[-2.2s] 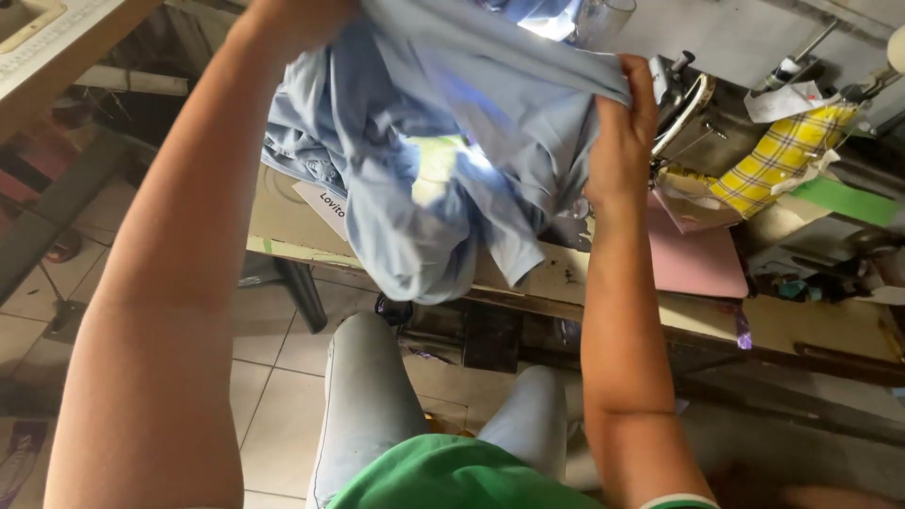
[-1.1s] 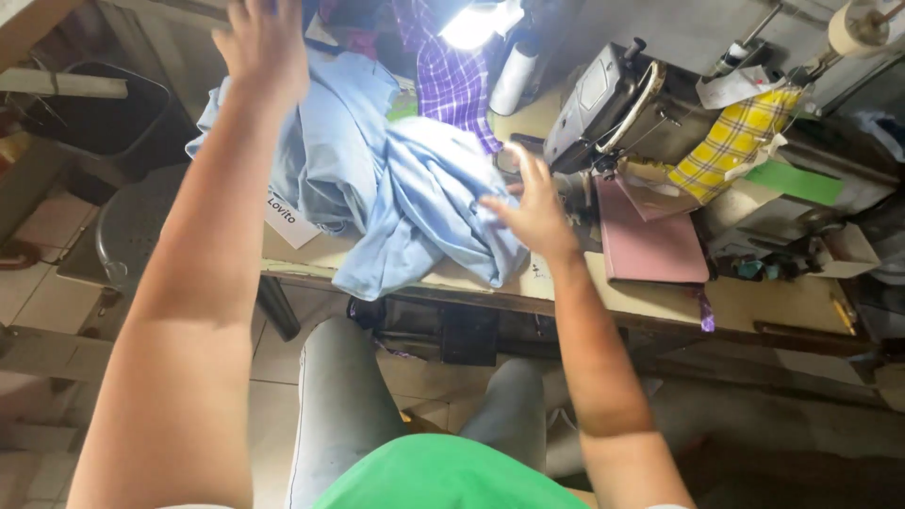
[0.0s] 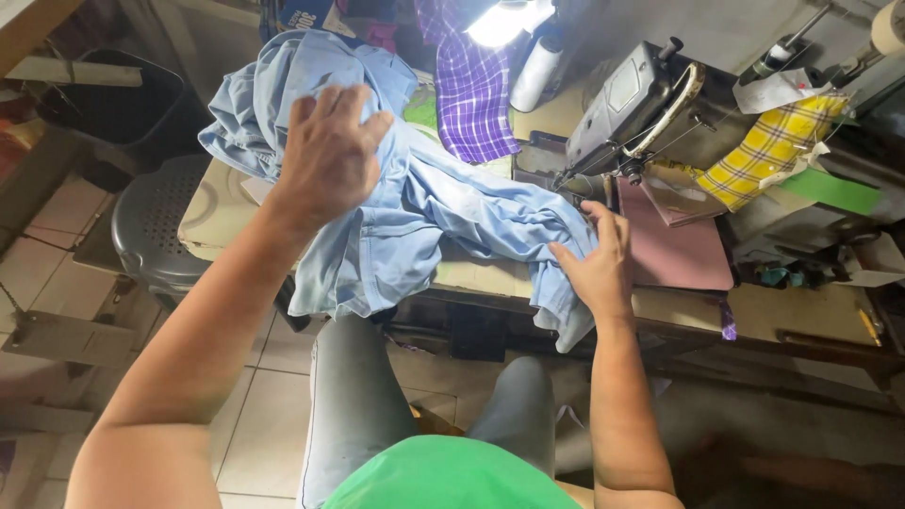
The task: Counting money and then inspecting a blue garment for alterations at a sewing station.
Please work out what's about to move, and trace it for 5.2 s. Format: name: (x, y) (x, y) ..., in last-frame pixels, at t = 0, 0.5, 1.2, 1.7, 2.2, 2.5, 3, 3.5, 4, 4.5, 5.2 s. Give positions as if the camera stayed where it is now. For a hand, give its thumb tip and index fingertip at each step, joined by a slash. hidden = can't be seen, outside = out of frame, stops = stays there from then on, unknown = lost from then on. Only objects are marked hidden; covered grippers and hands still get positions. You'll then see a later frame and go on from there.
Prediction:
light blue garment: (382, 191) (388, 158) (414, 175) (422, 178) (462, 187) (462, 186) (412, 165) (391, 194) (392, 195) (402, 195) (423, 194)
left hand: (369, 155)/(379, 117) (357, 52)/(338, 65) (532, 153)/(518, 162) (472, 80)/(465, 96) (435, 124)/(455, 130) (410, 87)/(410, 100) (371, 54)/(392, 48) (376, 95)/(386, 78) (369, 105)/(388, 91) (501, 252)/(510, 226) (360, 167)/(353, 143)
right hand: (556, 246)/(583, 209) (563, 259)/(558, 229) (595, 169)/(589, 143) (597, 187)/(576, 179) (718, 154)/(709, 156) (711, 176)/(715, 167) (502, 346)/(496, 342) (412, 389)/(403, 372) (528, 332)/(537, 317) (601, 312)/(609, 297) (455, 293)/(438, 267)

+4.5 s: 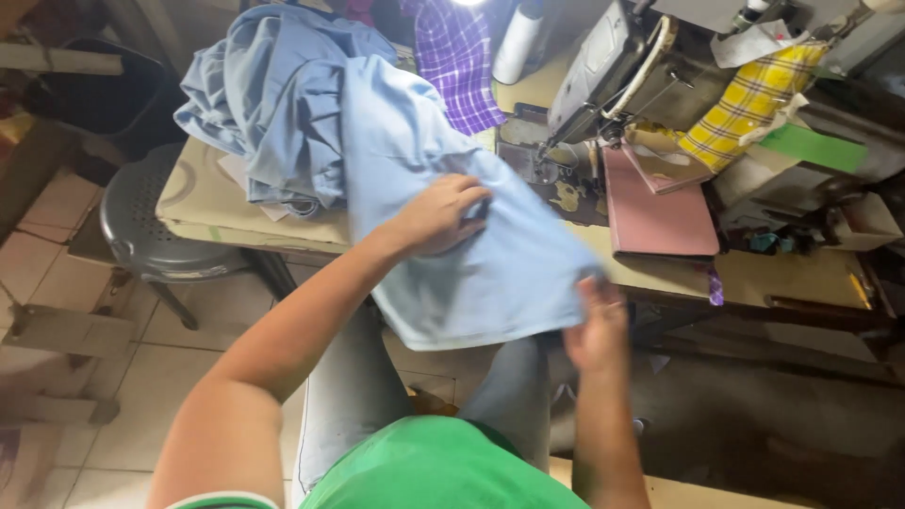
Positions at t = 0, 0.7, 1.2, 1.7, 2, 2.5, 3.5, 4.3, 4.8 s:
light blue garment: (382, 170) (401, 167) (385, 145) (366, 162) (410, 189) (398, 170) (377, 145) (452, 148) (508, 131)
left hand: (482, 224)/(490, 197) (338, 143)/(329, 119) (369, 132)/(361, 121) (456, 183)/(459, 184) (392, 161)/(393, 154) (395, 204)/(410, 194) (488, 189)/(495, 188) (353, 81)/(363, 77) outside
right hand: (583, 280)/(592, 266) (437, 265)/(418, 239) (462, 197)/(461, 155) (499, 207)/(506, 187) (615, 255)/(608, 242) (606, 251)/(617, 238) (526, 237)/(522, 221) (815, 42)/(811, 47) outside

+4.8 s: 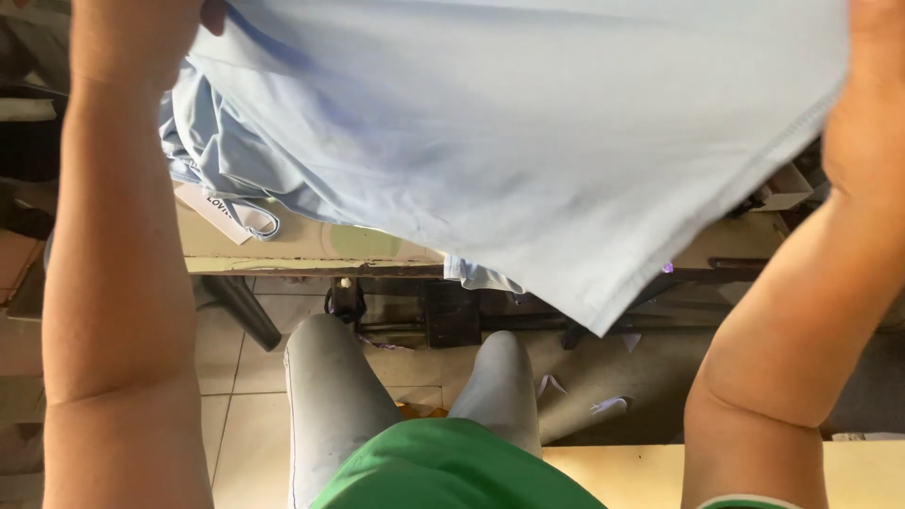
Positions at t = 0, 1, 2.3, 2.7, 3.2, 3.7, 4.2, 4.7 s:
light blue garment: (467, 134) (354, 182) (355, 192) (321, 199) (314, 185) (320, 197) (352, 183) (324, 186)
left hand: outside/(276, 5) (261, 186)/(277, 177) (281, 197)/(267, 191) (240, 218)/(224, 179) (260, 228)/(251, 216) (391, 113)/(363, 116) (406, 88)/(367, 97) outside
right hand: outside/(861, 17) (567, 313)/(564, 308) (518, 291)/(530, 262) (463, 296)/(466, 289) (313, 243)/(324, 229) (380, 223)/(404, 183) (448, 170)/(450, 154) (509, 214)/(504, 201)

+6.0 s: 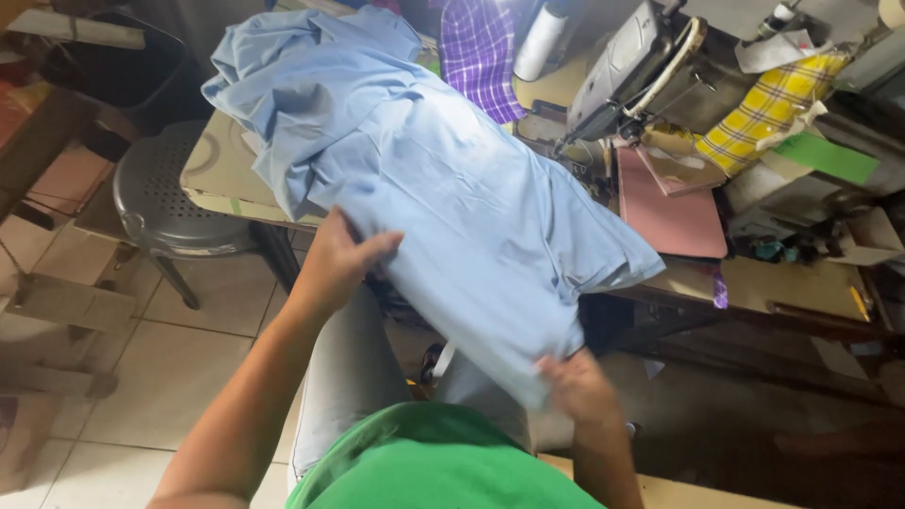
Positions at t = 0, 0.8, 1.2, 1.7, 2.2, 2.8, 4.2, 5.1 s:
light blue garment: (417, 177) (411, 138) (408, 127) (407, 127) (426, 111) (428, 125) (404, 142) (407, 142)
left hand: (402, 235)/(382, 221) (433, 140)/(430, 126) (439, 96)/(436, 101) (469, 145)/(479, 130) (447, 135)/(453, 124) (390, 40)/(386, 47) (488, 126)/(504, 114) (479, 193)/(473, 194)
right hand: (556, 354)/(553, 356) (587, 202)/(586, 180) (588, 183)/(587, 178) (571, 194)/(574, 183) (585, 212)/(584, 208) (494, 311)/(498, 300) (526, 250)/(532, 244) (572, 212)/(564, 194)

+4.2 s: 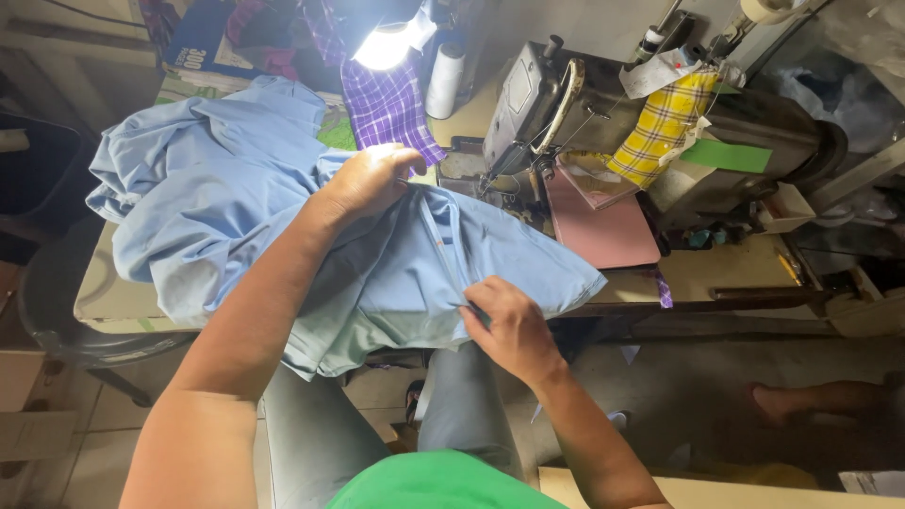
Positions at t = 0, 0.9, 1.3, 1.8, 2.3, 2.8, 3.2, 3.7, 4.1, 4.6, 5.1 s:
light blue garment: (318, 226) (320, 227) (322, 233) (314, 230) (311, 229) (320, 231) (317, 231) (314, 238) (265, 180) (269, 236) (256, 233)
left hand: (405, 187)/(418, 173) (406, 262)/(400, 264) (396, 256)/(403, 251) (399, 210)/(400, 209) (405, 194)/(408, 188) (382, 159)/(385, 160) (357, 149)/(362, 147) (322, 135)/(322, 129) unknown
right hand: (464, 312)/(469, 306) (504, 260)/(492, 245) (387, 217)/(390, 208) (390, 172)/(390, 175) (431, 209)/(418, 186) (468, 245)/(457, 228) (481, 248)/(458, 247) (480, 239)/(478, 231) (469, 115)/(467, 101) (392, 217)/(390, 209) (407, 221)/(402, 213)

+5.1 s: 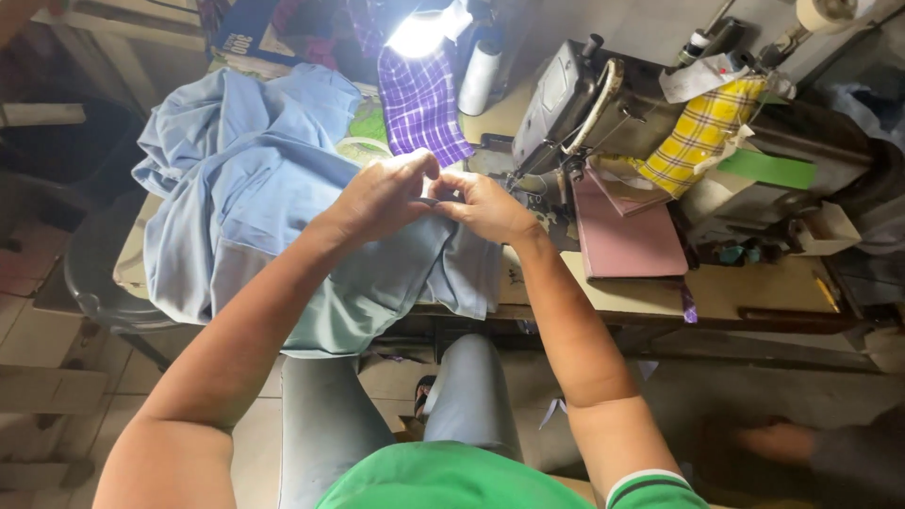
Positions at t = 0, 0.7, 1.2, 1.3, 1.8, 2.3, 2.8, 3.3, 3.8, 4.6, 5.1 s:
light blue garment: (290, 212) (294, 214) (297, 218) (297, 212) (292, 209) (287, 209) (306, 219) (305, 217) (320, 210) (360, 132) (378, 150)
left hand: (426, 215)/(435, 175) (431, 234)/(434, 227) (461, 222)/(462, 209) (463, 223)/(463, 210) (470, 223)/(469, 209) (470, 218)/(468, 211) (383, 215)/(392, 205) (391, 194)/(386, 185) (389, 179)/(393, 164) (276, 78)/(310, 83) outside/(259, 10)
right hand: (435, 212)/(431, 203) (481, 262)/(461, 211) (446, 184)/(438, 180) (453, 197)/(448, 183) (472, 216)/(472, 202) (469, 227)/(477, 207) (526, 265)/(532, 254) (519, 271)/(521, 260) (534, 261)/(541, 249) outside outside

